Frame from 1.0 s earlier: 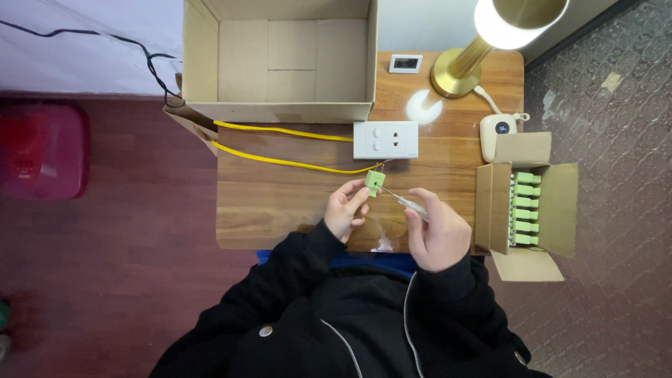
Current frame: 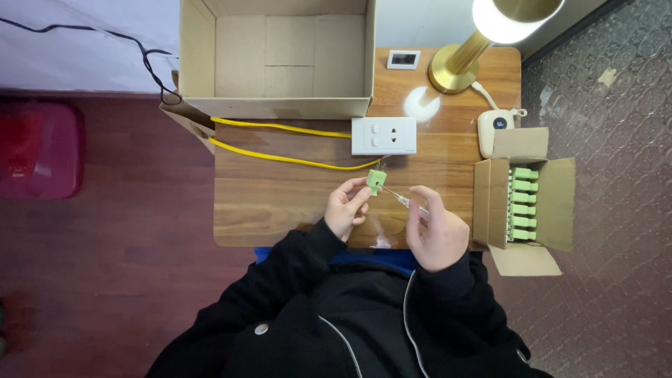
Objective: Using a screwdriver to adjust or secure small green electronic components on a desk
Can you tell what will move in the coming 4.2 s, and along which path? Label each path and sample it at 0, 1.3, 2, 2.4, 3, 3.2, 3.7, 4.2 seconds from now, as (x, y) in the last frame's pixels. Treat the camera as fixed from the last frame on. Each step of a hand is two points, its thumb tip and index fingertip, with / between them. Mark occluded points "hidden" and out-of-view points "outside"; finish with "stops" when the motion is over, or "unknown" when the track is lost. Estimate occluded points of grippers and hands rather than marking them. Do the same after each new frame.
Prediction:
small green plug: (376, 181) (370, 176) (371, 178) (370, 176) (368, 177) (366, 174) stops
clear-handled screwdriver: (405, 202) (402, 193) (400, 196) (403, 193) (401, 193) (406, 192) (447, 176) (437, 173)
left hand: (371, 188)/(372, 178) (366, 184)/(367, 175) (368, 186)/(368, 177) (366, 185)/(367, 177) (366, 185)/(366, 176) (364, 182)/(364, 174) (360, 180)/(361, 173) (359, 179)/(360, 168)
right hand: (415, 204)/(413, 193) (409, 203)/(411, 199) (407, 199)/(416, 214) (410, 202)/(414, 199) (409, 199)/(414, 200) (414, 198)/(418, 197) (447, 182)/(456, 186) (431, 192)/(445, 180)

